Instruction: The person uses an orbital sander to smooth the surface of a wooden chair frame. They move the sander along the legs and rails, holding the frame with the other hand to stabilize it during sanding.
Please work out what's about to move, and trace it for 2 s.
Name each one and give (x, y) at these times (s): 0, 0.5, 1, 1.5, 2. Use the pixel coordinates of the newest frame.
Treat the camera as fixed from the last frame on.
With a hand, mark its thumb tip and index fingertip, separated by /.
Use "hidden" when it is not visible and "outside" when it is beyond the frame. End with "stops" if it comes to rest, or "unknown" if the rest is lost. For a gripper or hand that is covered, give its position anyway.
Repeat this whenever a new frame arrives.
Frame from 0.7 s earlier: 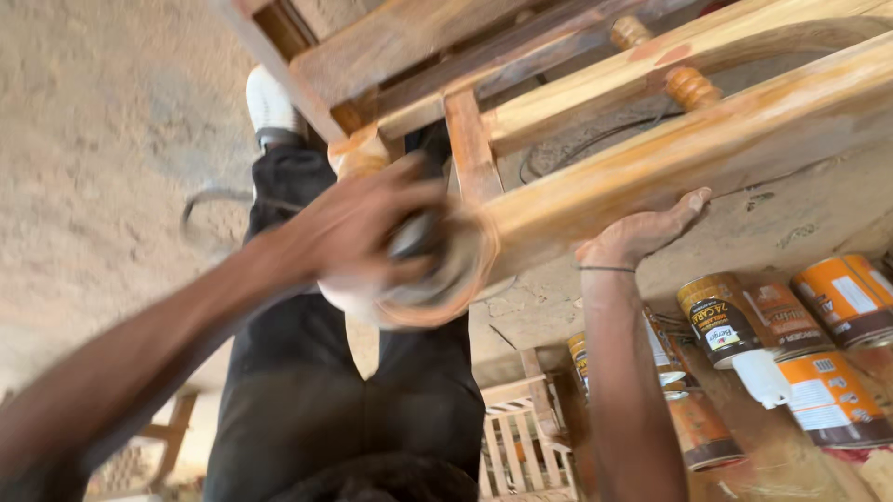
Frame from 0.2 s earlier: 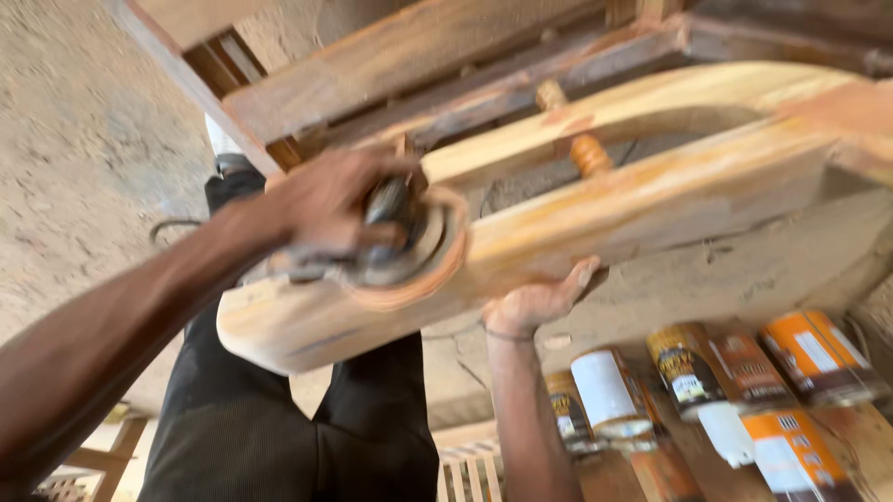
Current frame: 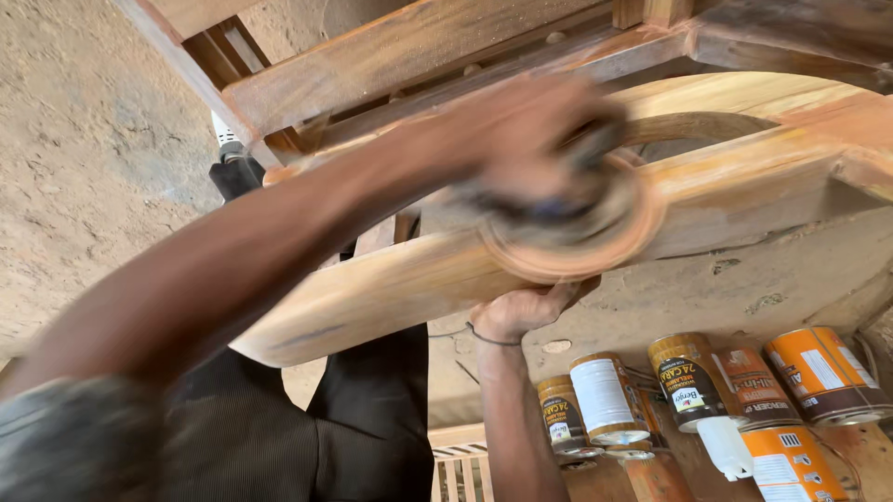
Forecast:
orbital sander: (561, 204) (680, 144) (532, 184) (499, 194) (524, 182)
left hand: (569, 189)/(578, 151) (699, 123)/(708, 81) (565, 181)/(567, 142) (516, 191)/(519, 157) (544, 180)/(549, 140)
right hand: (584, 272)/(595, 239) (586, 272)/(602, 240) (579, 274)/(595, 248) (577, 279)/(587, 245) (817, 217)/(795, 153)

